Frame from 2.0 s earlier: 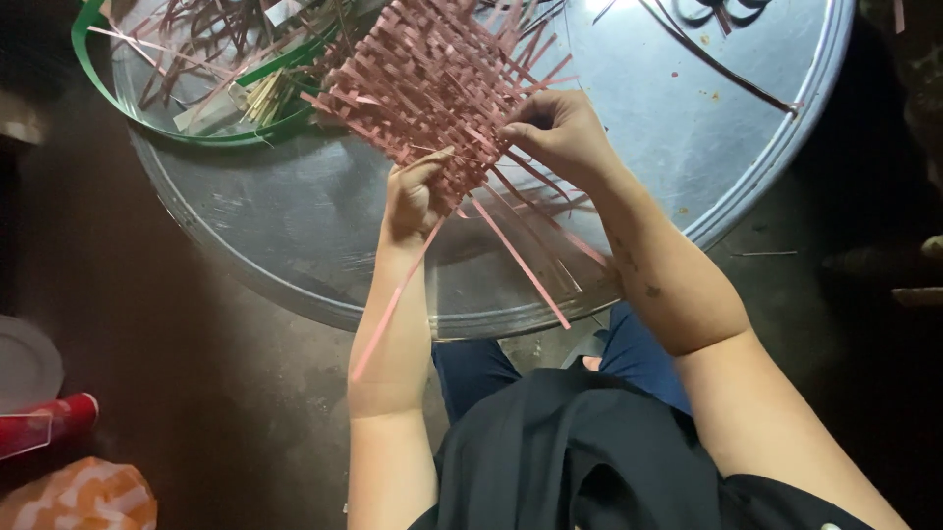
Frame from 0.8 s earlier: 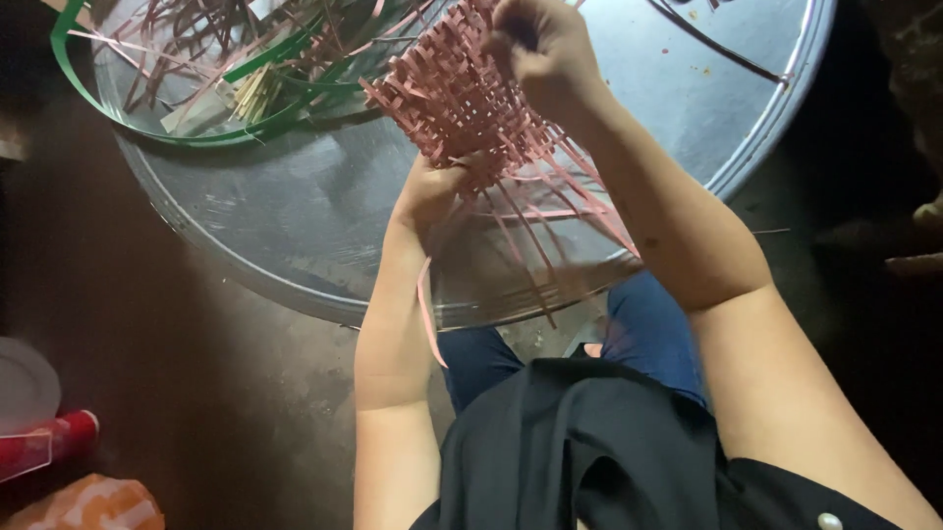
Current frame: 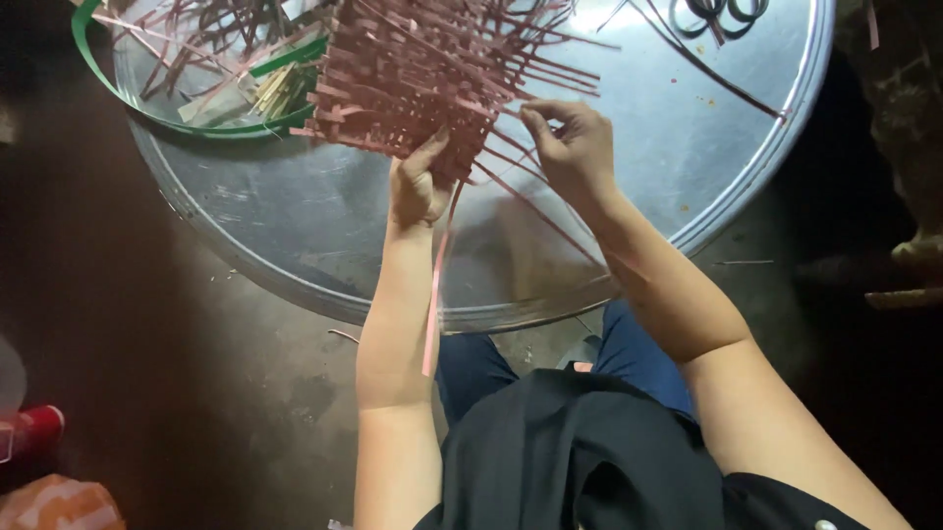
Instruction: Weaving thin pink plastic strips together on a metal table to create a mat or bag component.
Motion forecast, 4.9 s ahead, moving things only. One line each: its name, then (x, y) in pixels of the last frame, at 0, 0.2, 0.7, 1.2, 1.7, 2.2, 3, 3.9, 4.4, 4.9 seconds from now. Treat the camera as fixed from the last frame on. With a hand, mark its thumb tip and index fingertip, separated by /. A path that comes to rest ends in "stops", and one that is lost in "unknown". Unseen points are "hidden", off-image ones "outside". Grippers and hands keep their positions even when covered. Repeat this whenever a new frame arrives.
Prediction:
pink woven plastic mat: (413, 77) (417, 74) (424, 75) (432, 75) (425, 76) (443, 87) (427, 77) (441, 81) stops
left hand: (445, 128)/(448, 108) (451, 123)/(447, 111) (459, 128)/(447, 105) (457, 131)/(441, 109) (457, 145)/(457, 139) (464, 148)/(472, 131) (448, 136)/(443, 115) (455, 150)/(454, 136) (461, 143)/(459, 126) (472, 158)/(471, 142)
right hand: (528, 111)/(522, 112) (523, 108)/(521, 114) (522, 110)/(511, 112) (512, 109)/(512, 119) (589, 47)/(593, 44) (455, 51)/(466, 43) (515, 93)/(508, 86) (496, 94)/(516, 114) (500, 87)/(506, 106) (504, 90)/(510, 105)

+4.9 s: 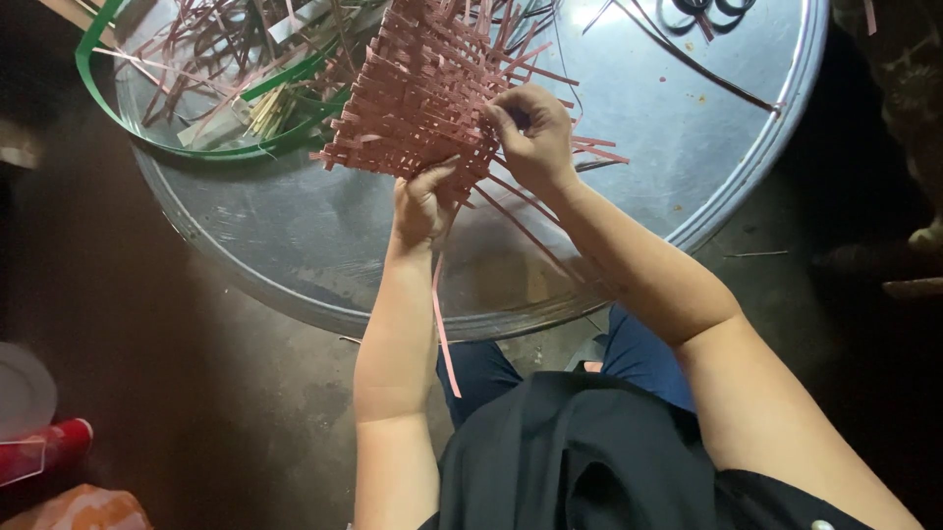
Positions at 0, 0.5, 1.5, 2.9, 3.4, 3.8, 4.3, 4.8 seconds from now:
pink woven plastic mat: (420, 100) (420, 98) (423, 101) (424, 106) (418, 101) (436, 101) (461, 111) (475, 126)
left hand: (459, 173)/(458, 157) (457, 159)/(465, 141) (446, 166)/(446, 150) (438, 178)/(440, 173) (451, 191)/(445, 174) (452, 175)/(451, 172) (464, 178)/(467, 160) (467, 171)/(454, 162)
right hand: (487, 106)/(493, 120) (479, 109)/(485, 122) (489, 121)/(493, 122) (497, 130)/(502, 131) (491, 128)/(518, 138) (484, 123)/(493, 135) (475, 119)/(487, 112) (484, 108)/(499, 113)

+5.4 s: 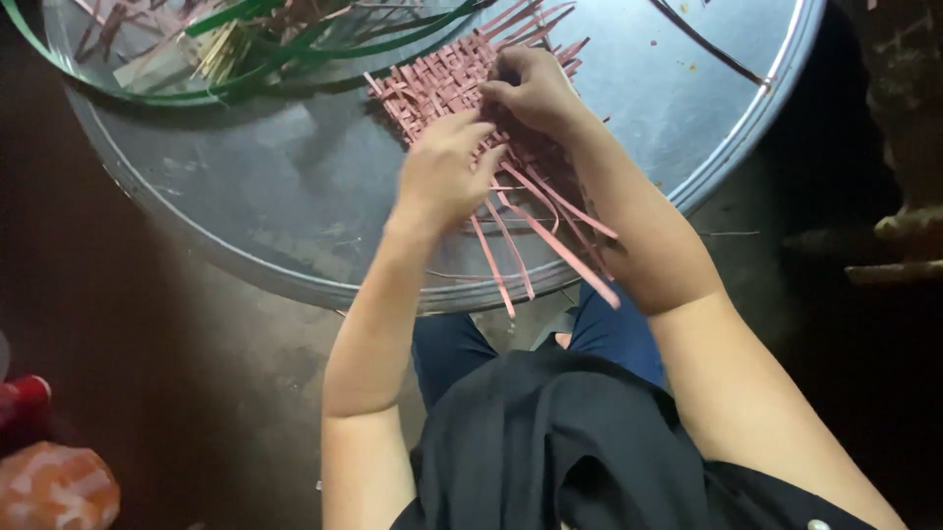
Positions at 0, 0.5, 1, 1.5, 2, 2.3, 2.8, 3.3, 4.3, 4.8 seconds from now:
pink woven plastic mat: (469, 112) (474, 116) (478, 117) (473, 99) (457, 66) (458, 63) (446, 32) (426, 33) (437, 36) (436, 34)
left hand: (501, 148)/(492, 126) (490, 177)/(488, 125) (502, 167)/(506, 130) (503, 160)/(497, 124) (417, 99)/(434, 79) (436, 79)/(459, 72) (432, 62)/(429, 38) (420, 75)/(414, 53) (412, 81)/(422, 56) (425, 81)/(423, 52)
right hand: (483, 87)/(498, 90) (482, 73)/(487, 77) (469, 34)/(466, 41) (499, 28)/(508, 40) outside (520, 8)/(525, 24) (532, 26)/(517, 19) (495, 38)/(502, 71) (498, 39)/(509, 65) (504, 39)/(508, 58)

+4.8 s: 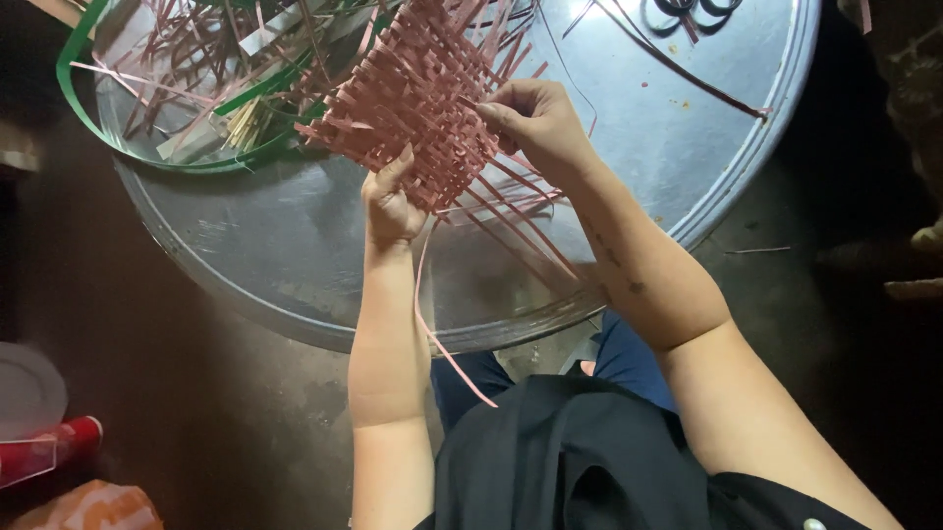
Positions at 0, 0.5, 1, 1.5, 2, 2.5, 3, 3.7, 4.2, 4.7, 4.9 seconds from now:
pink woven plastic mat: (415, 106) (432, 112) (434, 111) (432, 113) (430, 115) (430, 116) (435, 115) (440, 113) (452, 118) (443, 113) (446, 113)
left hand: (409, 147)/(408, 120) (420, 154)/(424, 134) (421, 151)/(431, 126) (408, 148)/(417, 126) (401, 143)/(417, 125) (409, 144)/(424, 126) (421, 143)/(430, 123) (426, 146)/(426, 123) (444, 157)/(452, 135) (436, 149)/(442, 124) (435, 150)/(438, 126)
right hand: (476, 106)/(483, 122) (483, 91)/(506, 124) (490, 91)/(514, 119) (498, 78)/(510, 103) (486, 92)/(492, 112) (483, 106)/(503, 129) (478, 105)/(502, 126) (491, 86)/(511, 119) (489, 86)/(506, 119) (492, 99)/(472, 105) (487, 98)/(493, 97)

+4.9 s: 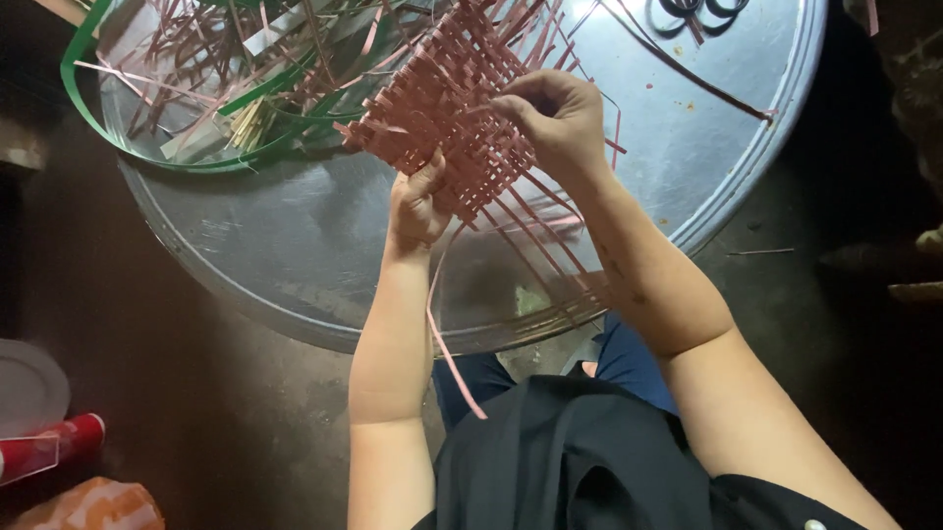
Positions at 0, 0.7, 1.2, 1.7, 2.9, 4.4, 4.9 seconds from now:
pink woven plastic mat: (451, 115) (451, 116) (445, 113) (445, 115) (468, 123) (345, 103) (364, 90)
left hand: (439, 152)/(442, 128) (433, 148)/(440, 126) (447, 155)/(452, 128) (448, 156)/(452, 128) (461, 160)/(468, 139) (312, 134)/(331, 118) (352, 154)/(344, 120)
right hand: (492, 100)/(498, 100) (499, 103)/(509, 120) (489, 109)/(507, 132) (495, 101)/(511, 122) (491, 114)/(500, 120) (510, 98)/(509, 101) (497, 140)/(497, 150)

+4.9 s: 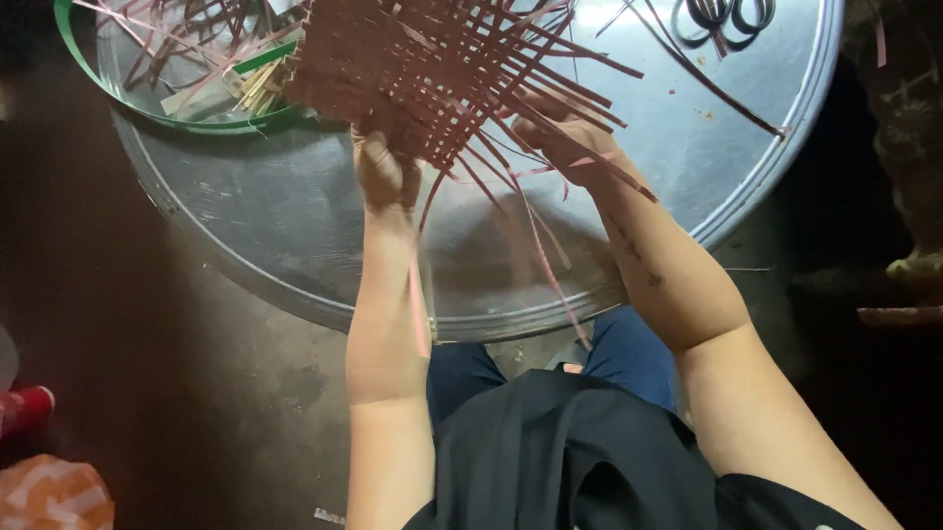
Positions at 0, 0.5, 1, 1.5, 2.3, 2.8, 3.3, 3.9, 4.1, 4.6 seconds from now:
pink woven plastic mat: (401, 62) (488, 59) (478, 120) (437, 93) (423, 89) (422, 98) (427, 100) (444, 102) (474, 93) (503, 65)
left hand: (384, 126)/(378, 90) (382, 121)/(423, 107) (419, 104)/(413, 93) (378, 91)/(337, 102) (353, 89)/(353, 70) (354, 94)/(358, 77) (354, 95)/(363, 73) (373, 90)/(359, 74) (387, 81)/(350, 76) (431, 113)/(414, 82)
right hand: (525, 130)/(522, 141) (610, 38)/(602, 58) (591, 37)/(592, 53) (564, 70)/(541, 82) (576, 61)/(589, 36) (641, 46)/(639, 17) (545, 90)/(552, 55) (540, 103)/(538, 93) (583, 73)/(576, 79) (600, 79)/(623, 86)

